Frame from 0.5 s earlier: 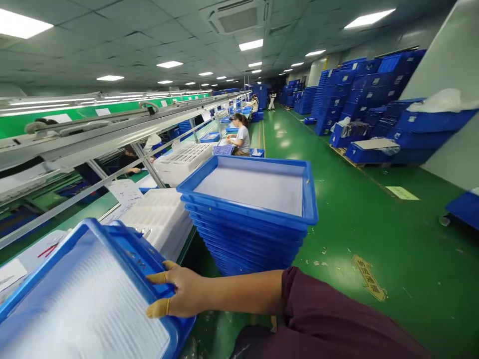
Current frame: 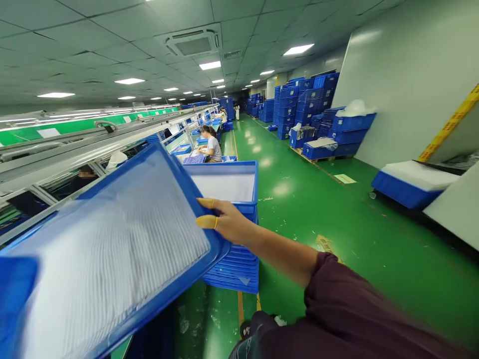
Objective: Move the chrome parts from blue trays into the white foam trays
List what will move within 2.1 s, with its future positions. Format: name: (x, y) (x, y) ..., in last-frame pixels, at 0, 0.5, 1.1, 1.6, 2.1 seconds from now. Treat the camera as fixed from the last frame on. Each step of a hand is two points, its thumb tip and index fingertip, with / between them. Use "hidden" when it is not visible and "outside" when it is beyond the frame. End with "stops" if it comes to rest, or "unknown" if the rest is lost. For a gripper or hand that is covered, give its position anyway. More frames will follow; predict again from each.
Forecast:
blue plastic tray with white liner: (109, 254) (199, 171) (213, 164) (216, 164) (218, 163)
right hand: (192, 223)/(187, 202) (252, 165)/(250, 162) (250, 161)/(249, 161) (257, 169)/(254, 168) (265, 184)/(260, 179)

